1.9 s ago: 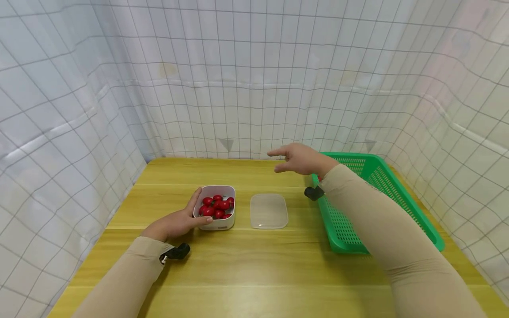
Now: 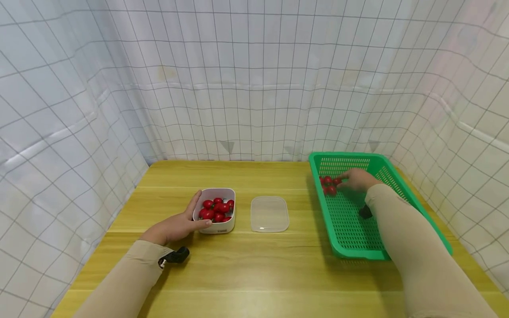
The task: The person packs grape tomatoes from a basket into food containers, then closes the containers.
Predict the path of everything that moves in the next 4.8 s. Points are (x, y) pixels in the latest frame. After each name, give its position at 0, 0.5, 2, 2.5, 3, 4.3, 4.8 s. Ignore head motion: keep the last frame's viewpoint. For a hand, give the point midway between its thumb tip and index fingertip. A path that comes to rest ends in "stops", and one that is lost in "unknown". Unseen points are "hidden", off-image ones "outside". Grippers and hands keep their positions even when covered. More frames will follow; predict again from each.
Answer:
red grape tomato: (337, 181) (337, 182) (337, 183) (337, 183) (336, 182) (309, 153) (258, 163)
right hand: (328, 184) (328, 185) (328, 185) (328, 185) (329, 185) (301, 155) (252, 167)

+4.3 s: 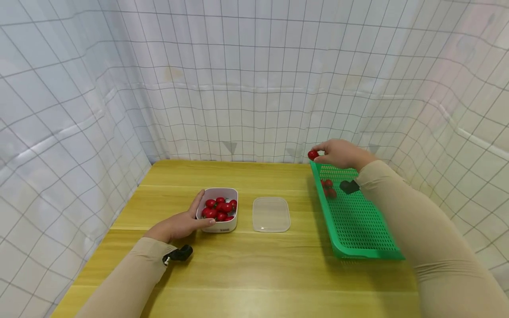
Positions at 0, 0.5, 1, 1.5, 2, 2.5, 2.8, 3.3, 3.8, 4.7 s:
red grape tomato: (313, 155) (265, 163) (230, 182) (224, 189) hidden hidden hidden hidden hidden hidden
right hand: (304, 156) (256, 167) (223, 186) (216, 193) (214, 198) (229, 180) (261, 167) (317, 169) (325, 190) (323, 192)

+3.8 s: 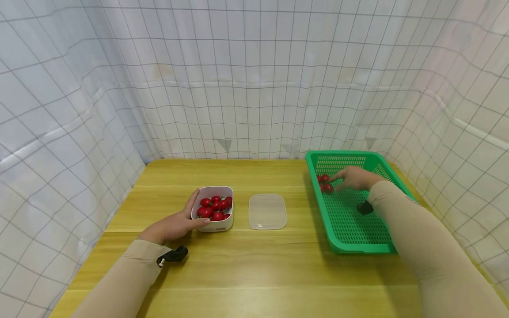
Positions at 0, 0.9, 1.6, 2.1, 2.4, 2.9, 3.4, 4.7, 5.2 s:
red grape tomato: (329, 188) (329, 188) (330, 189) (330, 189) (330, 189) (330, 189) (330, 190) (332, 189) (330, 160)
right hand: (322, 186) (320, 188) (320, 189) (320, 190) (321, 190) (321, 190) (321, 190) (323, 190) (321, 163)

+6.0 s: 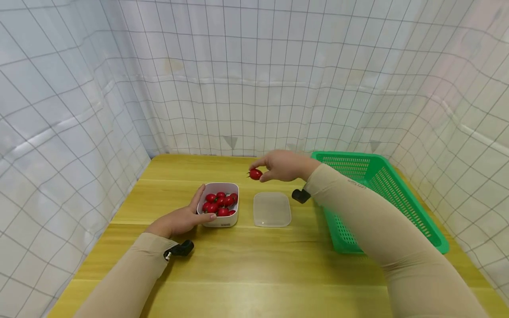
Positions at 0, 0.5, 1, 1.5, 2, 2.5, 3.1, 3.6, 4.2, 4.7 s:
red grape tomato: (255, 174) (230, 190) (226, 193) hidden hidden hidden hidden hidden hidden hidden
right hand: (247, 176) (222, 192) (218, 195) (221, 190) (265, 161) (319, 165) (318, 188) (315, 191) stops

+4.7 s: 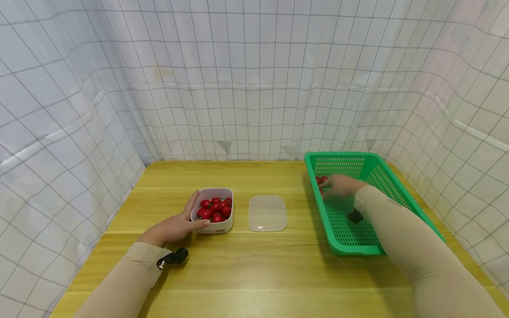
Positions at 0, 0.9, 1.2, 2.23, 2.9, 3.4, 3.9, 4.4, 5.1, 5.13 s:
red grape tomato: (322, 190) (322, 190) (322, 190) (322, 191) (326, 167) (260, 168) (219, 197) stops
right hand: (311, 192) (311, 192) (311, 192) (312, 194) (315, 171) (252, 171) (220, 183) (260, 162) (318, 175) (318, 176)

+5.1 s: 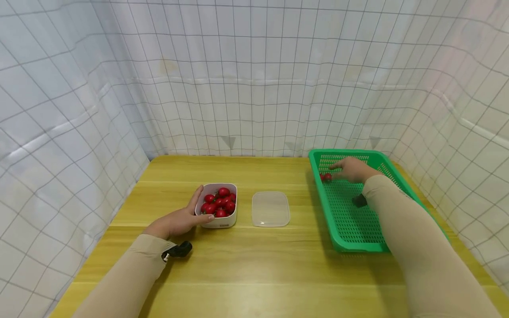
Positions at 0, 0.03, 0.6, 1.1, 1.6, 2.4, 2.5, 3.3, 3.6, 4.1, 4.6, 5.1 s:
red grape tomato: (328, 178) (328, 178) (327, 179) (327, 179) (327, 179) (328, 179) (327, 180) (327, 179) (329, 180) (329, 152) (252, 160) (218, 181)
right hand: (322, 173) (322, 173) (318, 180) (318, 180) (319, 180) (319, 180) (319, 180) (319, 180) (319, 182) (317, 156) (243, 163) (210, 183)

